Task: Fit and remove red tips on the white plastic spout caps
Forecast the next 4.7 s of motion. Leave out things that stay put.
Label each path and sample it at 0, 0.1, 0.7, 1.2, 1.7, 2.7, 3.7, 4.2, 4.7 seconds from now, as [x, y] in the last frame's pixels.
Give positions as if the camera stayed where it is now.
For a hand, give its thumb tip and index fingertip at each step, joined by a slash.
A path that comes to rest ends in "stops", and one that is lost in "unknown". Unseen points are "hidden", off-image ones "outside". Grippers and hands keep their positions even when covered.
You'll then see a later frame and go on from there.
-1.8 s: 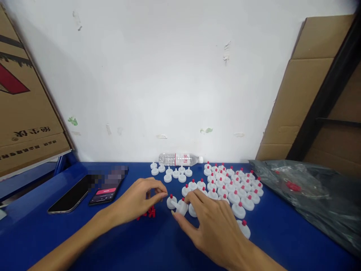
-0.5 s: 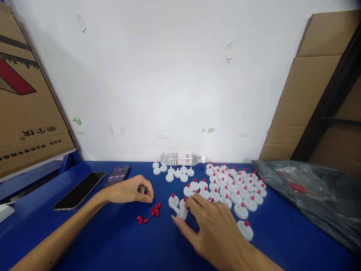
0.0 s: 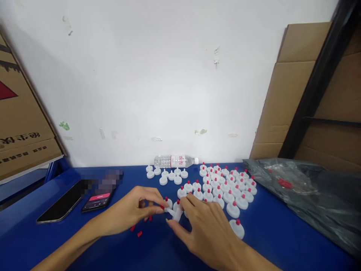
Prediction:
white plastic spout cap: [177, 214] [177, 216] [175, 211] [177, 216] [174, 225] [160, 197] hidden hidden hidden
white plastic spout cap: [163, 181] [163, 181] [163, 181] [163, 181] [163, 181] [163, 181] [163, 181] [164, 182] [162, 195]
white plastic spout cap: [168, 204] [168, 204] [168, 204] [168, 204] [168, 204] [168, 204] [177, 205] stops
small red tip: [163, 209] [165, 210] [165, 211] [167, 214] [164, 204] [159, 190] hidden hidden hidden
left hand: [166, 210]/[169, 213] [168, 214]/[172, 216] [168, 214]/[172, 207] [171, 210]/[165, 229] [173, 218]/[160, 235] [158, 192]/[161, 193] [156, 187]/[164, 185] [159, 197]/[167, 180] [159, 196]/[168, 179]
right hand: [173, 220]/[180, 214] [173, 222]/[179, 214] [175, 219]/[176, 208] [172, 222]/[180, 219] [169, 233]/[177, 229] [170, 224]/[179, 234] [164, 228]/[167, 203] [167, 226]/[165, 204] [167, 227]/[165, 209]

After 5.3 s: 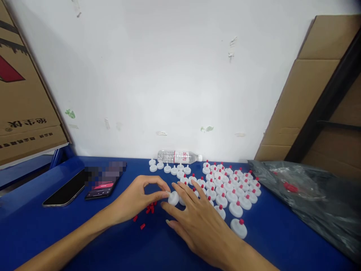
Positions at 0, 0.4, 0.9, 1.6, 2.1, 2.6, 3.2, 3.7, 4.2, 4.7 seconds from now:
white plastic spout cap: [174, 198] [181, 198] [182, 198] [180, 201] [179, 208] [181, 211] [168, 195] [179, 214] [176, 207] [173, 192]
small red tip: hidden hidden hidden [171, 198] [171, 203] hidden hidden hidden [176, 202] [173, 186]
left hand: [171, 191]/[171, 194] [160, 198]/[161, 198] [161, 197]/[159, 199] [168, 198]/[179, 196] [170, 202]/[174, 212] [171, 206]/[171, 219] [168, 190]/[153, 203] [152, 176]/[156, 166] [151, 177]/[154, 162] [151, 174]/[155, 167]
right hand: [169, 222]/[163, 204] [173, 217]/[173, 212] [177, 212]/[177, 215] [176, 220]/[175, 220] [181, 222]/[177, 224] [179, 220]/[176, 223] [188, 201]/[180, 190] [165, 234]/[164, 221] [173, 221]/[178, 229] [171, 223]/[173, 221]

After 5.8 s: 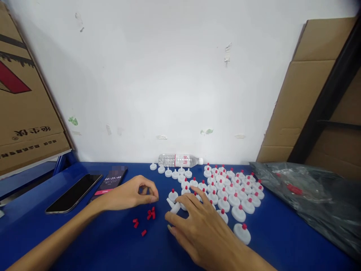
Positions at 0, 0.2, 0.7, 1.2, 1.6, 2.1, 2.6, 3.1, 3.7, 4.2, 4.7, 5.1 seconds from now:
white plastic spout cap: [175, 207] [174, 209] [175, 210] [178, 213] [177, 219] [174, 208] [176, 208] [166, 192] [169, 194] stops
small red tip: hidden hidden [153, 204] [170, 201] [170, 214] hidden hidden hidden [168, 188] stops
left hand: [160, 200]/[157, 205] [153, 215]/[153, 214] [159, 203]/[155, 206] [169, 203]/[171, 203] [171, 217]/[173, 218] [171, 204]/[175, 198] [173, 204]/[172, 219] [164, 186]/[166, 190] [161, 182]/[169, 175] [156, 179]/[158, 163] [154, 177]/[159, 165] [154, 175]/[157, 164]
right hand: [172, 229]/[169, 223] [173, 230]/[168, 224] [174, 228]/[169, 224] [179, 224]/[169, 223] [179, 234]/[170, 233] [183, 217]/[170, 213] [186, 215]/[169, 208] [183, 211]/[169, 208] [187, 212]/[176, 217] [182, 222]/[172, 226] [181, 223]/[172, 230] [181, 226]/[172, 231]

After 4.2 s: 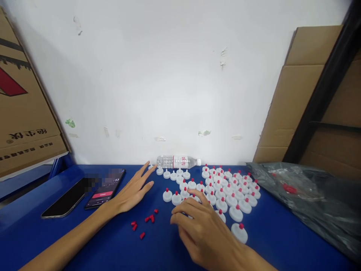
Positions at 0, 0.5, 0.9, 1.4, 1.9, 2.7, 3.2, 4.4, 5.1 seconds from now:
white plastic spout cap: [151, 167] [151, 167] [153, 167] [151, 169] [149, 180] [169, 202] [171, 203] [176, 203] [176, 209]
small red tip: hidden hidden hidden hidden [155, 211] [155, 211] [156, 211] [168, 203] [168, 204]
left hand: [154, 181]/[156, 164] [153, 179]/[157, 166] [152, 176]/[156, 166] [154, 178]/[158, 166] [151, 176]/[153, 179] [162, 194]/[163, 199] [159, 211]/[160, 212] [170, 205]/[175, 204] [171, 206]/[170, 215]
right hand: [180, 223]/[171, 227] [180, 224]/[171, 231] [179, 227]/[171, 232] [178, 231]/[169, 235] [179, 226]/[169, 230] [175, 222]/[169, 219] [179, 221]/[174, 223] [179, 217]/[177, 221] [179, 225]/[178, 228]

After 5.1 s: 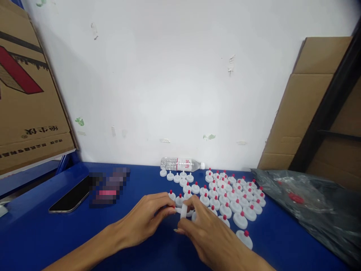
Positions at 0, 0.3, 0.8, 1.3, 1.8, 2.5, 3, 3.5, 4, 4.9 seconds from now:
white plastic spout cap: [183, 212] [178, 217] [179, 215] [184, 210] [182, 216] [178, 217] [158, 189] [165, 194] stops
white plastic spout cap: [163, 172] [163, 172] [163, 172] [163, 172] [163, 172] [163, 172] [163, 172] [163, 172] [163, 172] [158, 187]
small red tip: [173, 206] hidden hidden hidden hidden hidden [153, 186] [164, 187] stops
left hand: [175, 209]/[174, 217] [176, 203]/[173, 218] [176, 201]/[172, 217] [178, 210]/[172, 230] [176, 211]/[167, 238] [174, 210]/[161, 227] [157, 185]/[152, 193] [162, 191]/[164, 193] [158, 184]/[162, 178] [160, 183]/[158, 187]
right hand: [183, 228]/[182, 231] [186, 224]/[168, 225] [180, 234]/[166, 224] [184, 219]/[176, 220] [184, 222]/[176, 229] [170, 238]/[170, 226] [176, 240]/[159, 225] [178, 240]/[164, 233] [176, 247]/[163, 242] [179, 241]/[172, 247]

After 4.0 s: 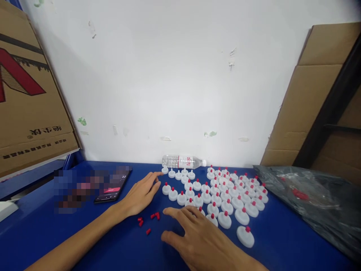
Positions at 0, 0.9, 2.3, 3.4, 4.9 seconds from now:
white plastic spout cap: [165, 170] [159, 185] [182, 218] [185, 203] [178, 223]
small red tip: [159, 217] [159, 217] [161, 217] [176, 202] [176, 218]
left hand: [159, 181]/[164, 176] [161, 181]/[160, 184] [158, 217]/[161, 219] [175, 206]/[184, 202] [160, 181]/[156, 191]
right hand: [177, 242]/[165, 237] [179, 237]/[173, 242] [178, 222]/[176, 218] [184, 211]/[180, 194] [176, 230]/[176, 225]

